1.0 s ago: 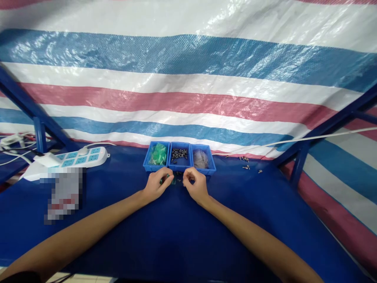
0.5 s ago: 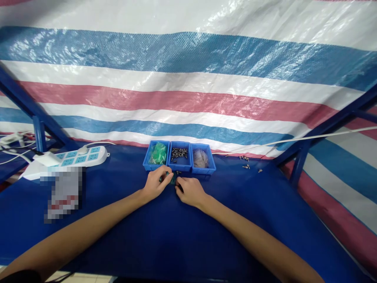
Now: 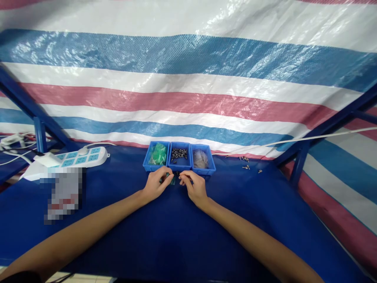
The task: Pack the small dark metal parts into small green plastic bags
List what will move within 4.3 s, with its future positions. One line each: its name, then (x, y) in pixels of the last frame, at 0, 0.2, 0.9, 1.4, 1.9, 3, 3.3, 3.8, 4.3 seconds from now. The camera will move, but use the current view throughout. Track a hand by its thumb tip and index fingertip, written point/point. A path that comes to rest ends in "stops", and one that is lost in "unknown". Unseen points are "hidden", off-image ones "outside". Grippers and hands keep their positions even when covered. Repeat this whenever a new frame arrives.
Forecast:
small green plastic bag: (164, 178) (165, 178) (169, 177) (170, 178) (170, 176) (170, 177) (170, 178) stops
right hand: (183, 175)/(179, 175) (183, 176)/(182, 178) (181, 176)/(181, 177) (182, 176)/(180, 176) (181, 177)/(178, 177) (181, 178)/(178, 179) (181, 177)/(178, 179) (179, 181)/(175, 176) (178, 182)/(176, 177)

